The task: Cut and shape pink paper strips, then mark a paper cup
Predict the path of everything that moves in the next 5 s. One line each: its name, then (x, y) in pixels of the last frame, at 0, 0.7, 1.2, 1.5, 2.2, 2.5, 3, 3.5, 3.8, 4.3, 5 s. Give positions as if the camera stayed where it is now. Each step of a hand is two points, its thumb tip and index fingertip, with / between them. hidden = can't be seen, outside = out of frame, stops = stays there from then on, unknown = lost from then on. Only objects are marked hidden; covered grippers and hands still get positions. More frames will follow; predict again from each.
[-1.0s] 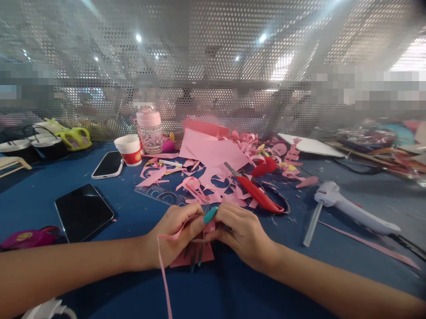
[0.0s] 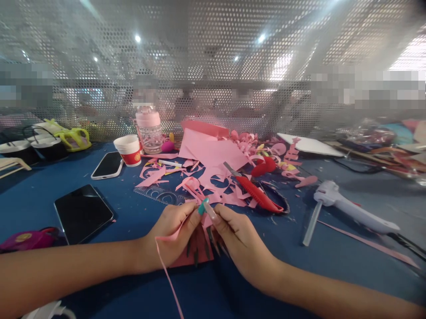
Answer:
pink paper strip: (162, 238) (165, 226) (168, 222) (171, 224) (173, 221) (183, 222) (183, 225) (174, 233) (173, 229) (181, 230) (184, 235)
left hand: (204, 209)/(200, 226) (206, 207)/(204, 222) (213, 216)/(213, 228) (211, 214)/(212, 232) (203, 205)/(201, 219) (205, 204)/(204, 219) (200, 204)/(198, 221) (204, 216)/(203, 226) (204, 227)/(206, 235) (208, 210)/(203, 227) (209, 211)/(206, 230)
right hand: (208, 212)/(214, 232) (211, 213)/(214, 233) (210, 218)/(213, 236) (208, 219)/(211, 231) (202, 215)/(211, 235) (207, 209)/(209, 228) (207, 209)/(213, 235) (199, 220)/(206, 236) (196, 229)/(208, 255) (208, 209)/(207, 229) (204, 219)/(211, 240)

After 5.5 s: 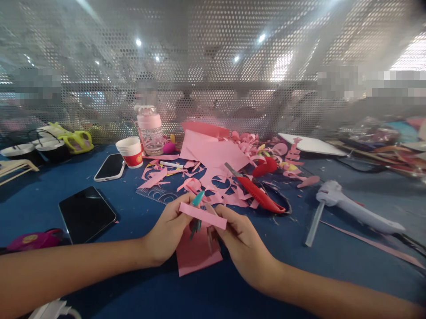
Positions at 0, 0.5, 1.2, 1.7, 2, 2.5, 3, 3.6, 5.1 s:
pink paper strip: (198, 214) (207, 225) (209, 234) (209, 229) (209, 236) (208, 229) (183, 211) (187, 218) (183, 213)
left hand: (200, 203)/(197, 215) (208, 211)/(207, 224) (204, 212)/(211, 224) (206, 209)/(205, 222) (208, 210)/(205, 225) (202, 210)/(199, 220) (200, 202)/(198, 217) (205, 208)/(205, 225) (204, 204)/(198, 221)
right hand: (211, 219)/(212, 234) (202, 216)/(220, 233) (201, 209)/(206, 225) (198, 213)/(207, 232) (198, 215)/(203, 234) (205, 210)/(202, 231) (209, 208)/(212, 230) (204, 211)/(210, 231) (201, 218)/(211, 245)

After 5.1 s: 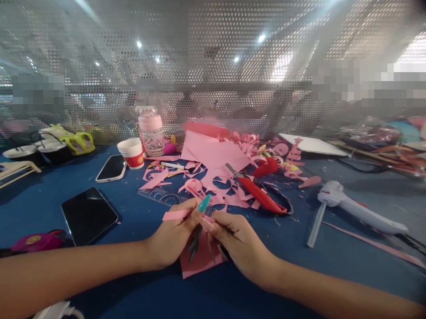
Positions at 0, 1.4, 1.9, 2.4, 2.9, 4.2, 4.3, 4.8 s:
pink paper strip: (185, 214) (193, 209) (197, 215) (198, 219) (206, 220) (207, 219) (207, 219) (210, 225)
left hand: (206, 205)/(200, 222) (203, 200)/(199, 217) (220, 222)/(205, 232) (215, 214)/(204, 229) (205, 203)/(204, 222) (208, 205)/(203, 224) (209, 207)/(203, 224) (219, 229)/(208, 234)
right hand: (203, 219)/(213, 246) (205, 214)/(211, 235) (201, 229)/(208, 236) (201, 232)/(205, 238) (201, 222)/(211, 241) (203, 214)/(213, 229) (202, 216)/(211, 230) (201, 227)/(216, 235)

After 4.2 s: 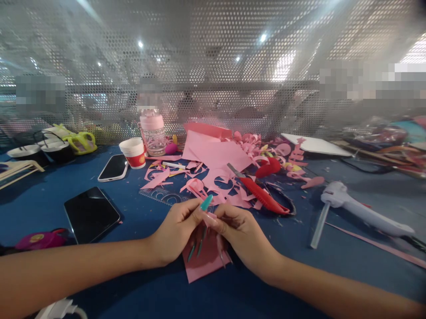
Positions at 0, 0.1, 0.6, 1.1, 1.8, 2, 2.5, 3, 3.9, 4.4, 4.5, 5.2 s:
left hand: (210, 205)/(205, 224) (211, 207)/(205, 225) (221, 230)/(210, 234) (204, 206)/(209, 220) (215, 229)/(224, 231) (213, 229)/(224, 226) (216, 234)/(232, 218) (214, 230)/(225, 221) (213, 228)/(224, 210) (213, 224)/(219, 204) (213, 225)/(219, 206) (215, 225)/(220, 213)
right hand: (205, 215)/(215, 230) (205, 217)/(213, 231) (204, 228)/(218, 235) (210, 210)/(215, 229) (213, 216)/(211, 236) (208, 219)/(210, 239) (208, 230)/(215, 239) (209, 216)/(212, 233) (206, 218)/(207, 232) (211, 203)/(210, 221) (208, 204)/(210, 222) (210, 211)/(199, 214)

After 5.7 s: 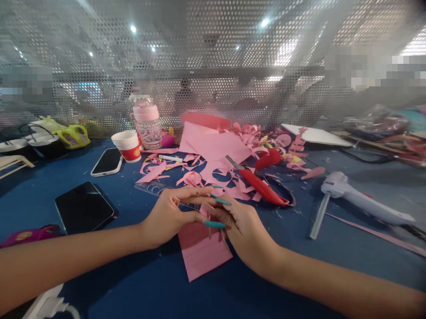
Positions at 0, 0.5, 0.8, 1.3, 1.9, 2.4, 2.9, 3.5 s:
pink paper strip: (206, 211) (203, 207) (202, 203) (204, 201) (206, 201) stops
left hand: (208, 218)/(214, 189) (210, 216)/(212, 192) (209, 210)/(209, 185) (211, 210)/(212, 198) (209, 209)/(216, 193) (214, 215)/(218, 202) (212, 211)/(219, 199) (205, 193)/(203, 211)
right hand: (208, 207)/(202, 208) (204, 202)/(202, 203) (201, 195)/(200, 198) (201, 191)/(200, 199) (210, 185)/(204, 206) (207, 190)/(208, 204) (210, 189)/(211, 204) (210, 192)/(215, 213)

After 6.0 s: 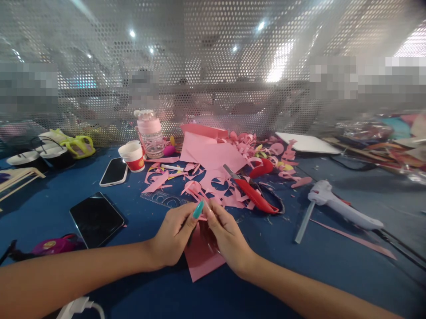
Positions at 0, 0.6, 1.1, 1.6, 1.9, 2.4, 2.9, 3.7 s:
left hand: (200, 211)/(201, 226) (200, 208)/(202, 222) (202, 212)/(207, 218) (200, 210)/(208, 212) (204, 213)/(210, 221) (206, 210)/(207, 225) (200, 216)/(200, 226) (204, 208)/(208, 223)

